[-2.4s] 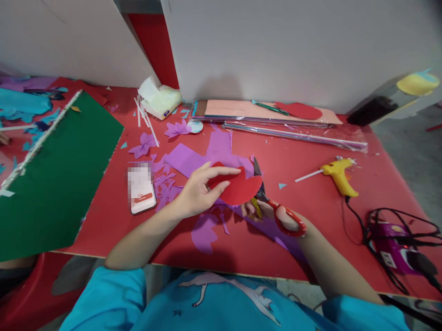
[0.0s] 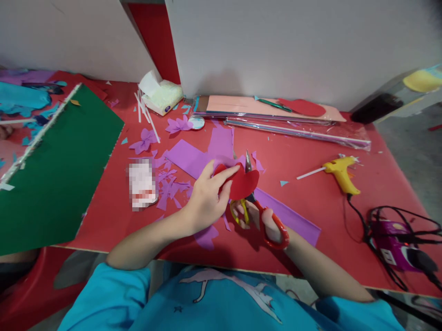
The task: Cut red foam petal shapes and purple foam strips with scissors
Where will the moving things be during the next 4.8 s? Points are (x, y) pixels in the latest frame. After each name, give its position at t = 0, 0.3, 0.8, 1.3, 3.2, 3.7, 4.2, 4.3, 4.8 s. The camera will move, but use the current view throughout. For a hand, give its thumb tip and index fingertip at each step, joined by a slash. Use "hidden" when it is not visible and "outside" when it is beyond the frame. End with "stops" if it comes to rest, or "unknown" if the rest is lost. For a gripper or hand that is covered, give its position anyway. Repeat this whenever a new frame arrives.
scissors with red and yellow handles: (251, 198) (251, 198) (252, 198) (252, 198) (268, 186) (266, 190) (278, 188) (276, 188) (267, 192)
red foam petal shape with purple foam backing: (238, 181) (237, 181) (238, 182) (238, 181) (238, 204) (238, 208) (242, 195) (241, 196) (236, 200)
left hand: (228, 180)/(238, 166) (228, 180)/(237, 166) (228, 180)/(237, 166) (228, 180)/(238, 166) (232, 196)/(249, 191) (233, 202)/(263, 189) (245, 189)/(245, 184) (246, 188)/(244, 188) (244, 192)/(242, 189)
right hand: (271, 208)/(241, 215) (270, 208)/(244, 217) (269, 207)/(248, 218) (269, 208)/(248, 219) (261, 189)/(251, 202) (243, 200)/(249, 203) (251, 193)/(253, 190) (249, 194)/(252, 191) (244, 196)/(247, 196)

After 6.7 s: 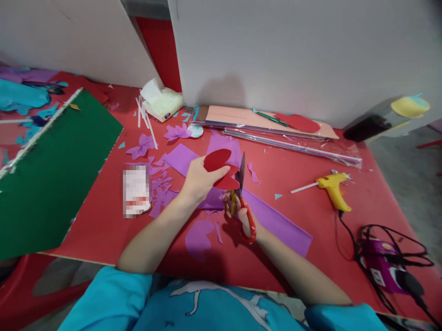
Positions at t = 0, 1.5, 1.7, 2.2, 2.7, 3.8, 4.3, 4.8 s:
red foam petal shape with purple foam backing: (222, 169) (226, 174) (226, 174) (226, 173) (225, 172) (215, 167) (211, 165) (208, 165)
left hand: (231, 167)/(226, 161) (235, 169)/(228, 168) (234, 168)/(228, 167) (233, 168)/(228, 165) (233, 168)/(229, 163) (224, 166)/(219, 153) (219, 166)/(212, 149) (217, 166)/(210, 145)

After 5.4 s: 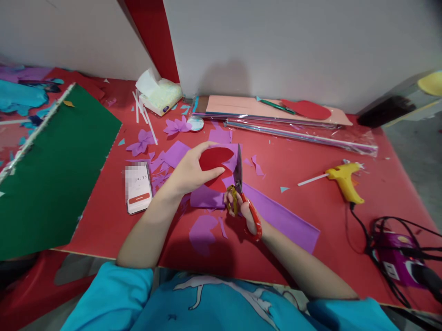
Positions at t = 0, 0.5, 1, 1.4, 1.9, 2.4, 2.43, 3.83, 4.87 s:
scissors with red and yellow handles: (240, 188) (243, 189) (242, 190) (241, 190) (247, 187) (263, 183) (263, 183) (269, 185) (238, 188)
red foam petal shape with purple foam backing: (215, 166) (220, 169) (217, 170) (212, 171) (216, 176) (229, 195) (229, 195) (230, 193) (210, 170)
left hand: (225, 169)/(219, 147) (228, 172)/(225, 149) (225, 172)/(220, 149) (220, 172)/(218, 151) (221, 181)/(226, 163) (231, 198)/(245, 185) (231, 198)/(244, 185) (241, 183)/(244, 183) (219, 155)/(219, 154)
right hand: (241, 201)/(230, 205) (248, 201)/(236, 207) (244, 198)/(238, 208) (238, 198)/(240, 213) (234, 192)/(238, 204) (242, 187)/(244, 190) (243, 187)/(244, 191) (247, 185)/(248, 190) (244, 204)/(227, 203)

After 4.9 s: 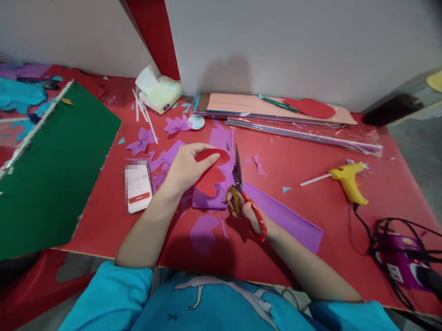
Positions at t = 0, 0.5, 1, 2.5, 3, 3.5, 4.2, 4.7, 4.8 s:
red foam petal shape with purple foam backing: (211, 170) (209, 172) (211, 172) (214, 172) (211, 171) (213, 176) stops
left hand: (220, 155)/(220, 153) (216, 157)/(219, 153) (219, 157)/(220, 154) (224, 157)/(224, 153) (220, 157)/(220, 153) (222, 162)/(225, 160) stops

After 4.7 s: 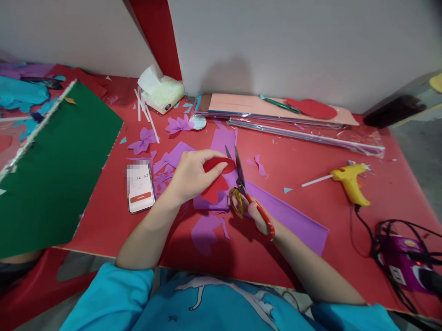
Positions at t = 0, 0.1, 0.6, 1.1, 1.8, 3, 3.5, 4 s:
scissors with red and yellow handles: (242, 188) (243, 189) (244, 189) (245, 190) (245, 191) (254, 188) (254, 195) hidden
red foam petal shape with purple foam backing: (218, 177) (217, 177) (219, 178) (217, 177) (216, 177) (214, 181) (222, 188) (223, 188)
left hand: (226, 163)/(229, 161) (226, 163)/(229, 161) (227, 163)/(230, 161) (227, 163)/(230, 161) (227, 164)/(229, 161) (226, 167)/(228, 167) (235, 176)/(232, 170) (233, 177)/(228, 167)

